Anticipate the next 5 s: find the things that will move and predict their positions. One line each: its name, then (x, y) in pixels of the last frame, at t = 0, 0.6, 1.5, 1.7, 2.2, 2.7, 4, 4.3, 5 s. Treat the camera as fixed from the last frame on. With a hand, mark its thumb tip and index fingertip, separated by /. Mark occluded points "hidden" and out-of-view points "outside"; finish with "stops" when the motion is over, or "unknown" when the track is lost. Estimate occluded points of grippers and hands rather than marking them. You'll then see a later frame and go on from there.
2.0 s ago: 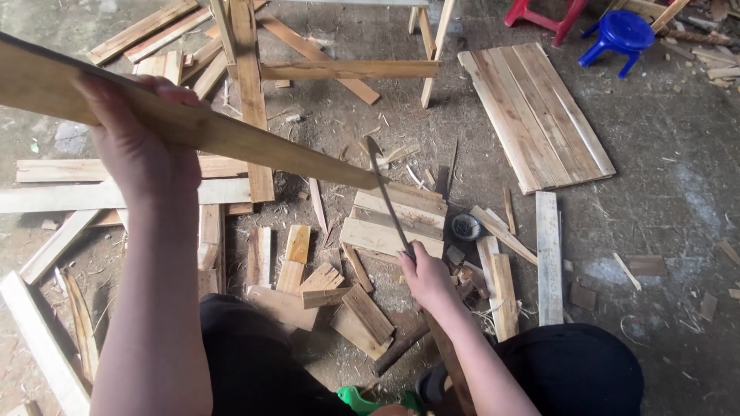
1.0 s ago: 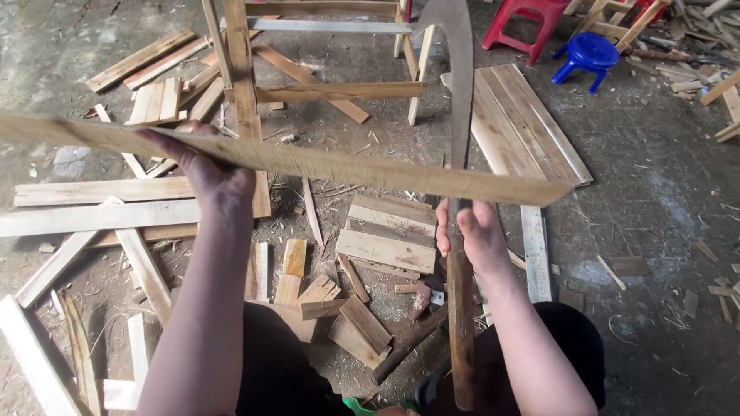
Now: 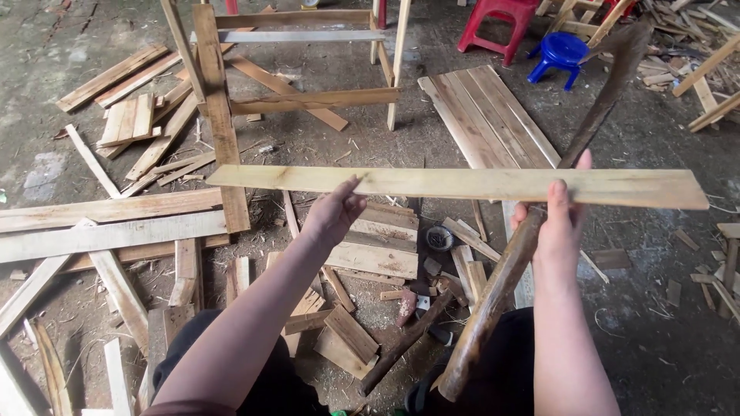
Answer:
long thin wooden slat: (457, 185) (472, 193) (286, 86) (249, 93) (200, 90) (193, 92) (178, 94) stops
curved billhook knife with wooden handle: (539, 214) (466, 241) (416, 226) (397, 241) (377, 251) (379, 250) (367, 271) (380, 255) (371, 266)
left hand: (353, 178)/(353, 187) (427, 231)/(418, 189) (287, 59)/(278, 69) (241, 15)/outside outside outside outside/(118, 6) outside outside/(108, 3)
right hand: (560, 181)/(586, 154) (450, 197)/(471, 146) (414, 230)/(393, 213) (394, 253)/(376, 234) (373, 256)/(362, 257) (371, 253)/(368, 264) (362, 281)/(345, 272) (374, 259)/(374, 271) (363, 269)/(355, 275)

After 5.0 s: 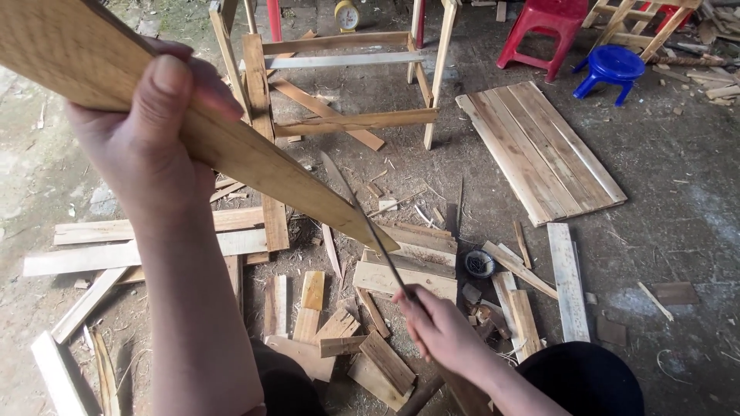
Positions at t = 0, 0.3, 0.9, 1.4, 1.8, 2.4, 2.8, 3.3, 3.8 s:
long thin wooden slat: (231, 148) (243, 146) (229, 165) (226, 175) (220, 165) (228, 155) (226, 143) (216, 167) (231, 172)
curved billhook knife with wooden handle: (410, 297) (413, 291) (413, 299) (412, 296) (412, 292) (409, 279) (397, 279) (399, 285) (370, 306)
left hand: (177, 64)/(172, 63) (188, 54)/(161, 46) (144, 97)/(143, 83) (98, 120)/(111, 103) (92, 92)/(111, 88) (66, 35)/(114, 45) (118, 39)/(109, 38) (123, 99)/(123, 67) (195, 124)/(196, 130)
right hand: (402, 301)/(393, 306) (403, 293)/(401, 306) (407, 306)/(401, 312) (406, 304)/(405, 312) (403, 297)/(405, 308) (399, 282)/(402, 293) (388, 284)/(389, 290) (391, 287)/(392, 297) (361, 314)/(361, 304)

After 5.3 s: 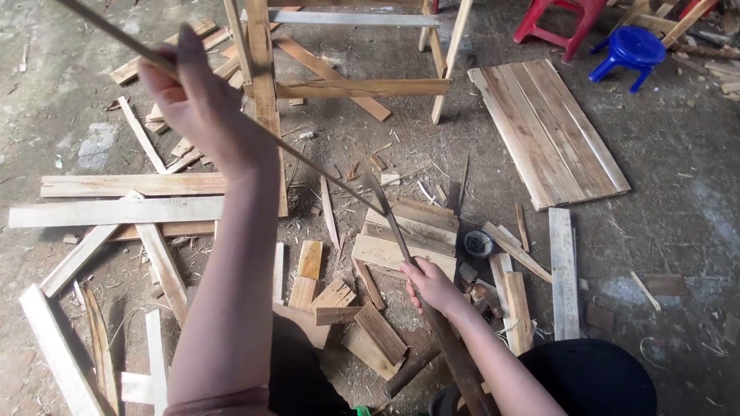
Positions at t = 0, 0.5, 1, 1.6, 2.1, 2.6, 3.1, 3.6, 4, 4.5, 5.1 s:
long thin wooden slat: (243, 119) (278, 129) (275, 118) (297, 123) (316, 117) (299, 118) (300, 120) (307, 107) (306, 117) (322, 121) (317, 119)
left hand: (189, 38)/(196, 55) (228, 37)/(221, 43) (231, 42)/(225, 47) (226, 51)/(239, 42) (304, 59)/(253, 30) (275, 38)/(213, 17) (259, 40)/(192, 19) (284, 26)/(223, 6) (278, 26)/(221, 8) (306, 29)/outside (291, 24)/outside

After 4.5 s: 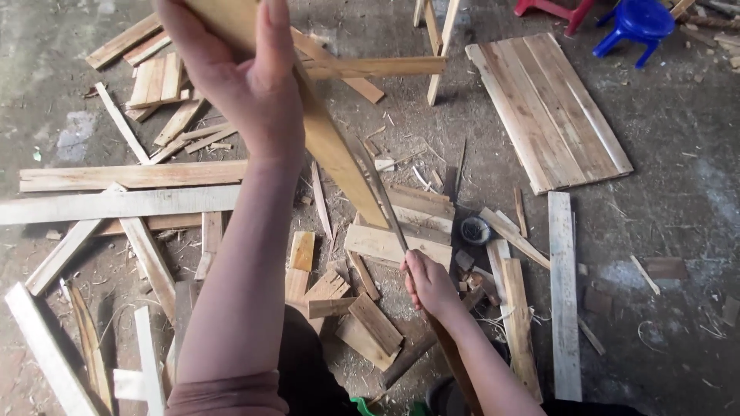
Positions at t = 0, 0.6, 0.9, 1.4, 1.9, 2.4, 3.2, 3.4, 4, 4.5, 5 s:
long thin wooden slat: (306, 110) (301, 107) (295, 103) (289, 107) (285, 110) (272, 107) (215, 122) (202, 143) (182, 161) (182, 153) (191, 151)
curved billhook knife with wooden handle: (408, 254) (403, 250) (407, 248) (400, 252) (400, 254) (400, 255) (378, 256) (368, 259) (376, 265) (378, 264) (357, 262)
left hand: (283, 0)/outside outside outside outside (224, 0)/outside (193, 1)/outside (91, 37)/(93, 25) (44, 42)/(87, 75) outside/(39, 107) (11, 58)/(39, 99) (14, 56)/(55, 88)
right hand: (411, 253)/(404, 273) (403, 251)/(398, 266) (409, 248)/(404, 269) (403, 256)/(398, 273) (402, 260)/(399, 279) (401, 258)/(398, 274) (378, 259)/(378, 269) (370, 263)/(371, 271) (377, 265)/(379, 281) (378, 266)/(382, 278) (361, 264)/(363, 277)

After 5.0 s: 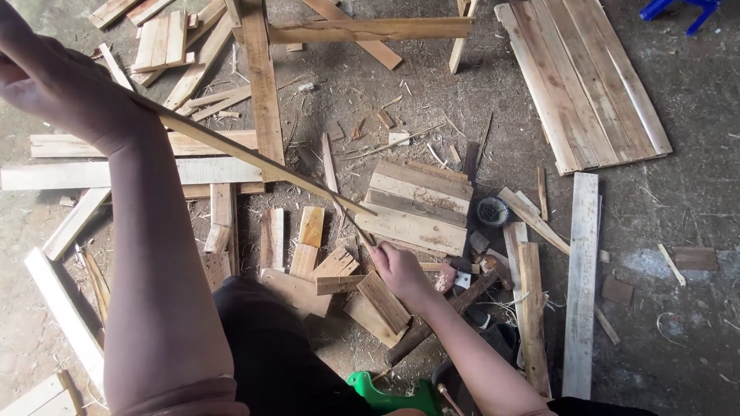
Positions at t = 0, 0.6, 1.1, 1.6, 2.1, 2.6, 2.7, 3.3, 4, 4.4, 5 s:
long thin wooden slat: (197, 132) (187, 125) (195, 126) (196, 124) (200, 123) (194, 122) (191, 129) (184, 138) (204, 135) (203, 129) (260, 77)
curved billhook knife with wooden handle: (371, 247) (370, 244) (383, 249) (373, 259) (374, 265) (378, 259) (388, 265) (380, 251) (380, 251) (504, 219) (514, 238)
left hand: outside/(44, 61) outside (18, 24)/(5, 4) (30, 17)/(58, 41) (47, 14)/(57, 1) (24, 9)/outside (5, 17)/outside outside/(33, 66) (89, 48)/(86, 53) outside (199, 29)/(250, 32)
right hand: (376, 249)/(377, 262) (375, 248)/(376, 265) (381, 253)/(385, 275) (377, 260)/(381, 282) (375, 268)/(378, 280) (381, 263)/(384, 279) (386, 265)/(393, 280) (381, 254)/(383, 264) (382, 256)/(388, 263) (500, 197)/(486, 212) (506, 233)/(493, 228)

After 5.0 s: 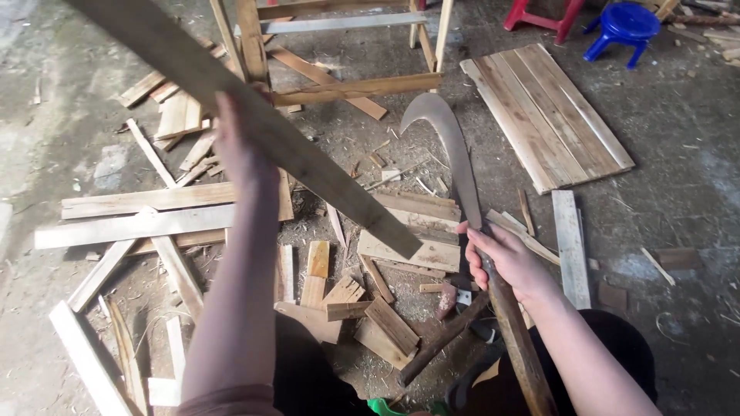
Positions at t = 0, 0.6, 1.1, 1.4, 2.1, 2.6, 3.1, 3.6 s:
long thin wooden slat: (260, 121) (334, 92) (251, 119) (226, 138) (247, 128) (264, 133) (249, 152) (247, 152)
curved billhook knife with wooden handle: (479, 237) (484, 235) (417, 271) (409, 268) (505, 223) (396, 264) (397, 274) (409, 275)
left hand: (218, 91)/(253, 92) (326, 68)/(324, 72) (196, 35)/(204, 27) (130, 63)/(144, 57) (152, 47)/(145, 5) (195, 74)/(202, 44) (149, 90)/(164, 75) (144, 91)/(161, 76)
right hand: (470, 232)/(461, 231) (468, 234)/(464, 229) (414, 285)/(414, 273) (409, 282)/(409, 276) (492, 225)/(484, 199) (395, 290)/(396, 263) (398, 292)/(399, 277) (404, 290)/(405, 281)

